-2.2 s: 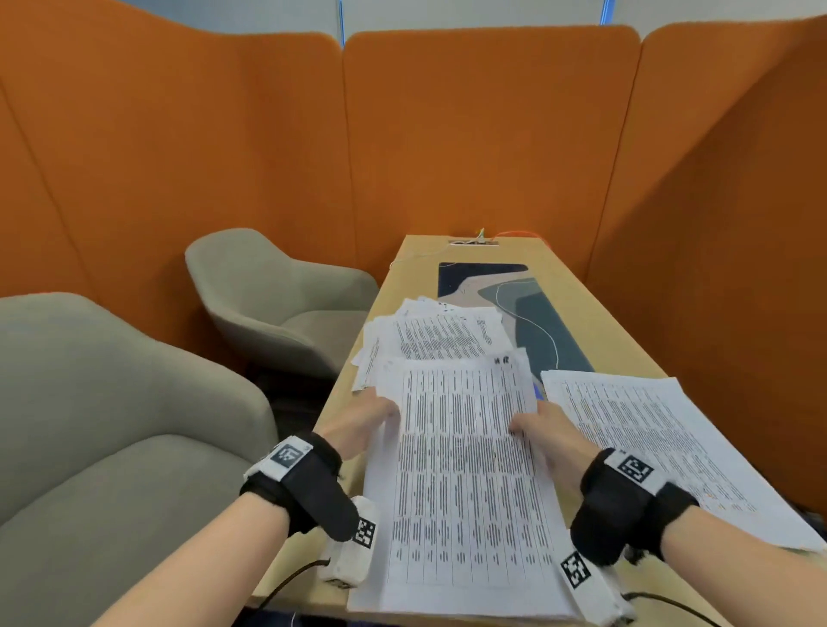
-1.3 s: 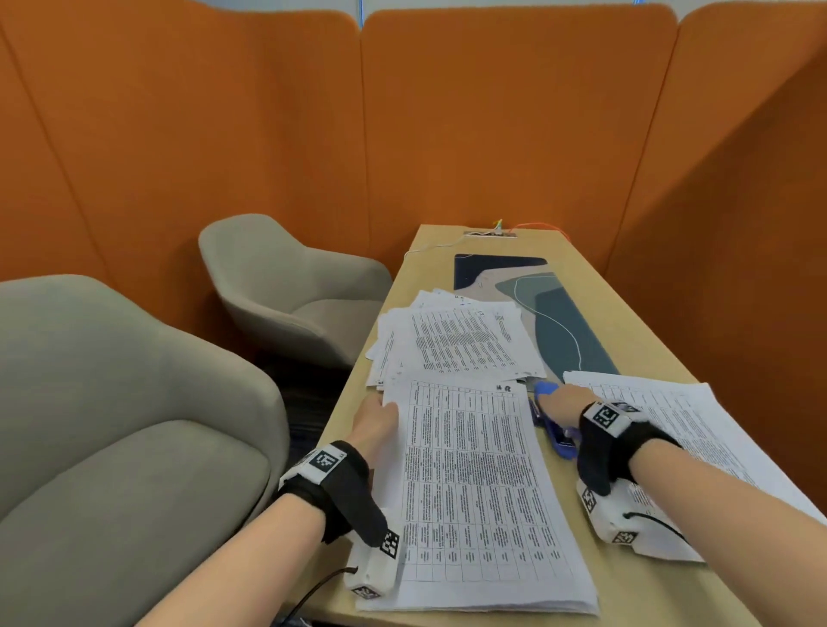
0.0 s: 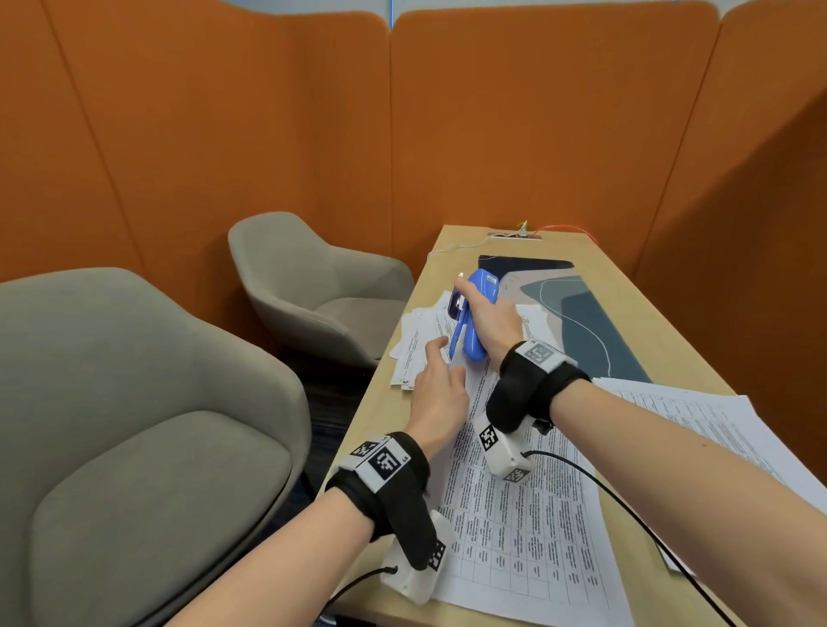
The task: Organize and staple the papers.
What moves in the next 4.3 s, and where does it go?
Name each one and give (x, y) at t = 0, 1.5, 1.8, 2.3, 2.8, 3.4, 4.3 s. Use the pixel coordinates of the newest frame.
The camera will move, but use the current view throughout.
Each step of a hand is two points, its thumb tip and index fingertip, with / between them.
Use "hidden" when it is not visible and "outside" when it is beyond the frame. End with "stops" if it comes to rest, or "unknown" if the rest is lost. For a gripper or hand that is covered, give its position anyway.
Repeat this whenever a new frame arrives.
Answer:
blue stapler: (473, 315) (507, 273) (678, 366) outside (757, 428) (754, 410) (574, 450)
set of printed sheets: (517, 485) (503, 452) (526, 400) (705, 462) stops
set of printed sheets: (429, 336) (429, 336) (429, 336) (429, 336) (529, 333) (546, 357) (513, 518)
left hand: (455, 367)/(449, 336) (439, 368)/(433, 340) (450, 307)/(454, 298) (492, 399)/(478, 372) (455, 372)/(457, 381) (477, 371)/(467, 379) (430, 440)/(425, 393)
right hand: (458, 278)/(463, 310) (506, 233)/(497, 264) (630, 315)/(589, 332) (760, 405)/(765, 445) (675, 390)/(669, 425) (707, 362)/(692, 382) (518, 397)/(515, 427)

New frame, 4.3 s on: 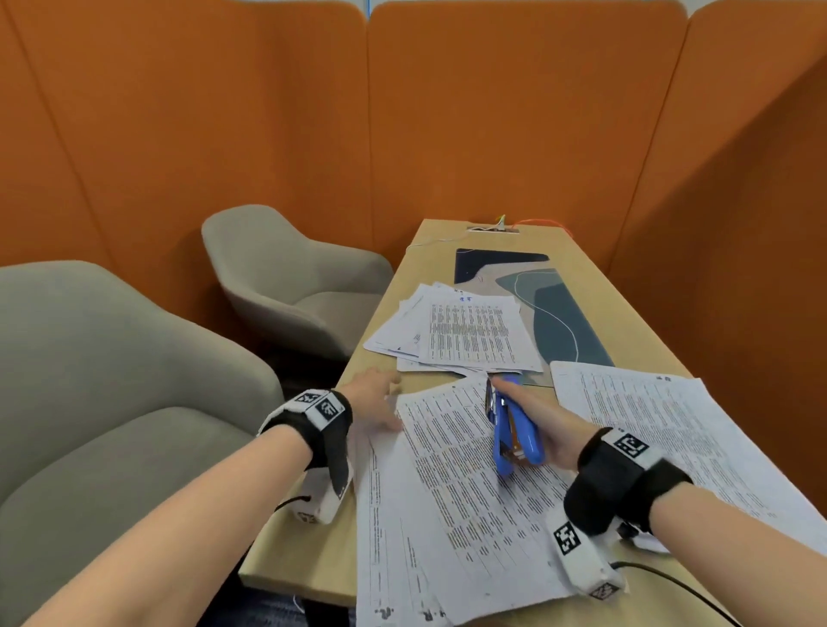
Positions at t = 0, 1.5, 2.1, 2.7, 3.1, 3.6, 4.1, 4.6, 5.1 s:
blue stapler: (513, 424) (443, 430) (431, 424) (418, 403) (503, 431) (512, 440) (502, 428) (491, 416) (490, 420)
left hand: (399, 428)/(397, 383) (426, 476)/(390, 405) (427, 476)/(388, 402) (428, 474)/(389, 402) (427, 474)/(389, 402) (480, 440)/(465, 399) (490, 466)/(444, 389) stops
right hand: (482, 383)/(482, 413) (428, 422)/(436, 398) (411, 419)/(429, 394) (412, 402)/(428, 392) (497, 423)/(509, 417) (511, 440)/(522, 431) (501, 425)/(514, 415) (492, 411)/(498, 406) (495, 418)/(505, 410)

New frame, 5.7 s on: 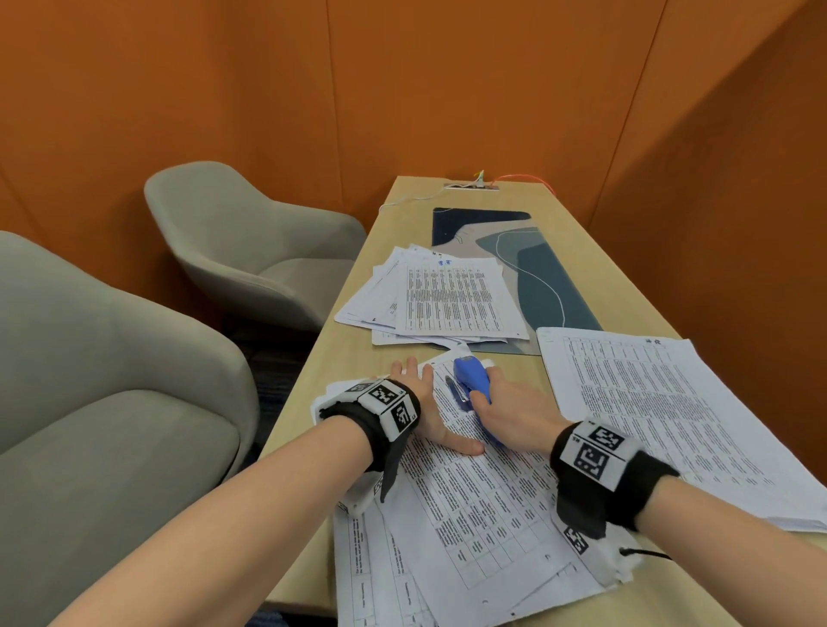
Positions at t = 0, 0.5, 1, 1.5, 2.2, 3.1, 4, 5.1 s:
blue stapler: (474, 394) (465, 371) (488, 344) (487, 350) (511, 406) (518, 412) stops
left hand: (474, 449)/(424, 362) (477, 447)/(423, 361) (474, 346)/(473, 353) (463, 342)/(458, 340) (461, 250)/(460, 260) outside outside (423, 421)/(405, 369)
right hand: (474, 389)/(485, 381) (468, 363)/(479, 359) (491, 346)/(498, 324) (492, 360)/(502, 337) (508, 386)/(533, 368) outside outside (504, 396)/(530, 404)

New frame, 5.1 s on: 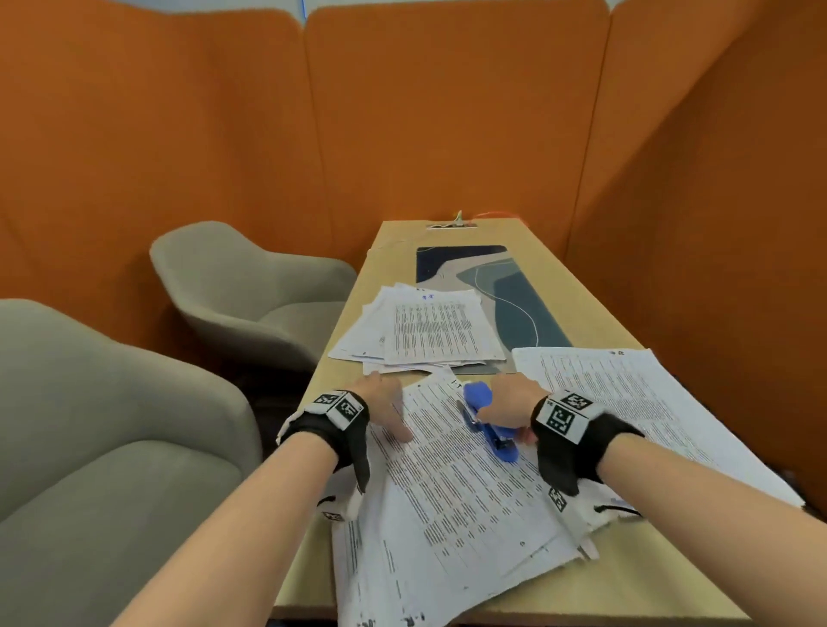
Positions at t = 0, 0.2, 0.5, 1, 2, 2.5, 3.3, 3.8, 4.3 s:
blue stapler: (488, 420) (498, 397) (514, 386) (498, 374) stops
set of printed sheets: (455, 491) (455, 491) (455, 491) (438, 382) (416, 294) (409, 319) (414, 317) (416, 308) (417, 316)
left hand: (412, 439)/(394, 395) (414, 437)/(394, 384) (409, 434)/(392, 383) (385, 293)/(398, 282) (353, 267)/(342, 251) (342, 281)/(312, 253) (349, 254)/(332, 201) (343, 241)/(352, 214) (344, 249)/(357, 225)
right hand: (481, 410)/(502, 414) (506, 387)/(515, 388) (516, 380)/(524, 379) (487, 347)/(475, 332) (459, 267)/(454, 254) (455, 279)/(466, 261) (477, 245)/(483, 186) (489, 233)/(468, 213) (488, 225)/(480, 213)

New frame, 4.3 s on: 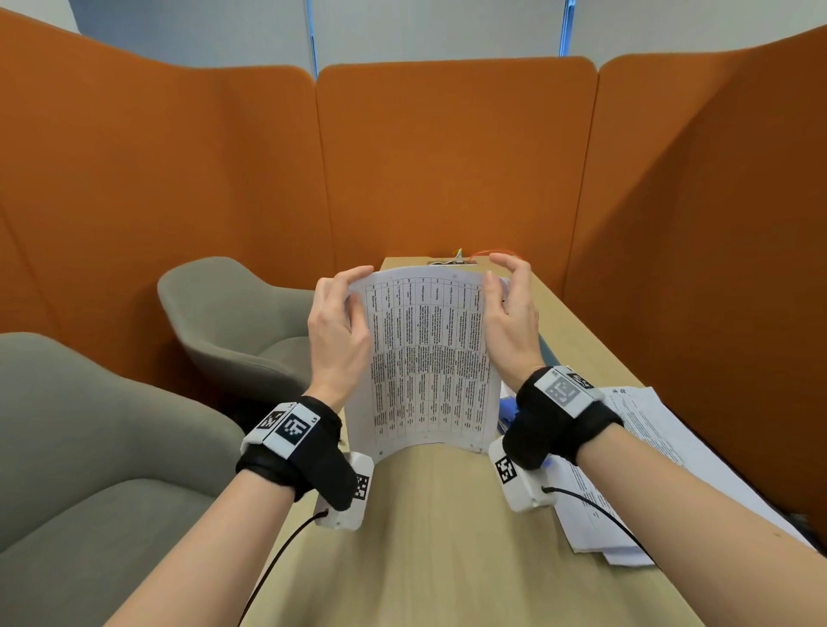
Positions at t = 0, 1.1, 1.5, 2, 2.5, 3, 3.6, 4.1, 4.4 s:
blue stapler: (508, 412) (508, 412) (508, 412) (508, 412) (508, 412) (497, 423) (365, 371) (348, 379) (359, 377)
set of printed sheets: (424, 358) (423, 361) (444, 464) (443, 521) (447, 520) (450, 520) (446, 514) (453, 516) (456, 518)
left hand: (354, 294)/(367, 271) (345, 295)/(360, 272) (363, 360)/(377, 342) (367, 452)/(370, 442) (365, 455)/(367, 445) (367, 450)/(370, 442) (376, 431)/(368, 421) (383, 414)/(372, 408) (391, 413)/(372, 403)
right hand: (491, 272)/(483, 260) (479, 327)/(485, 300) (490, 382)/(477, 370) (492, 448)/(486, 441) (489, 442)/(489, 435) (503, 421)/(505, 422) (383, 360)/(402, 361) (363, 368)/(363, 383) (364, 340)/(376, 371)

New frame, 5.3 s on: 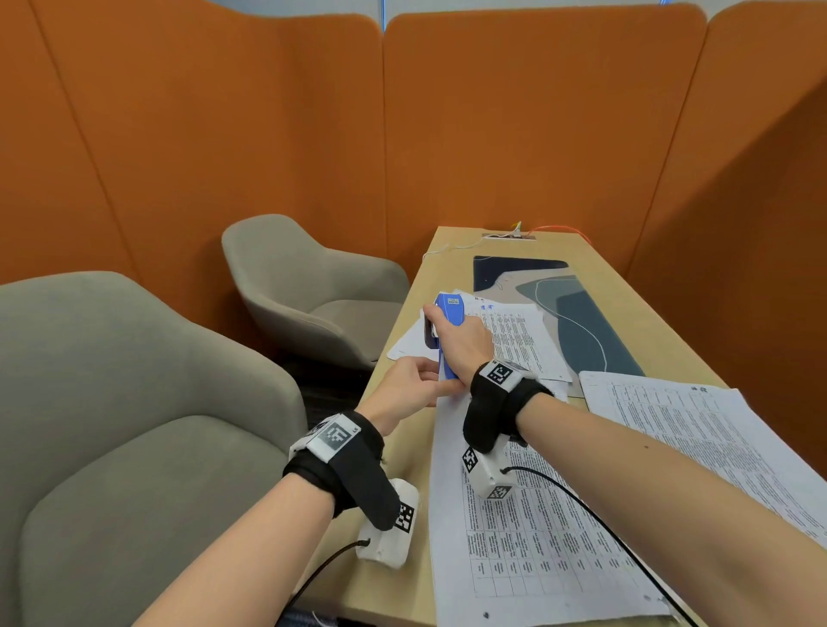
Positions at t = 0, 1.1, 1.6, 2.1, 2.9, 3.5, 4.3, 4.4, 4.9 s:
blue stapler: (447, 335) (733, 415) outside (751, 398) (726, 393) (741, 393) (675, 478) (643, 486) (616, 464)
set of printed sheets: (530, 498) (534, 386) (721, 457) stops
set of printed sheets with blue marks: (512, 337) (512, 337) (512, 337) (504, 324) (489, 345) (504, 386) (527, 531) (521, 541) (514, 530)
left hand: (466, 381)/(451, 374) (443, 291)/(448, 300) (490, 382)/(479, 373) (469, 351)/(470, 360) (464, 353)/(473, 347) (481, 315)/(470, 324) (475, 512)/(470, 494) (460, 467)/(455, 463) (433, 431)/(433, 416)
right hand: (430, 308)/(440, 341) (594, 361)/(571, 396) (738, 419)/(753, 455) (648, 379)/(662, 426) (625, 358)/(628, 396) (652, 333)/(645, 366) (551, 379)/(552, 413) (534, 391)/(531, 421) (529, 402)/(519, 424)

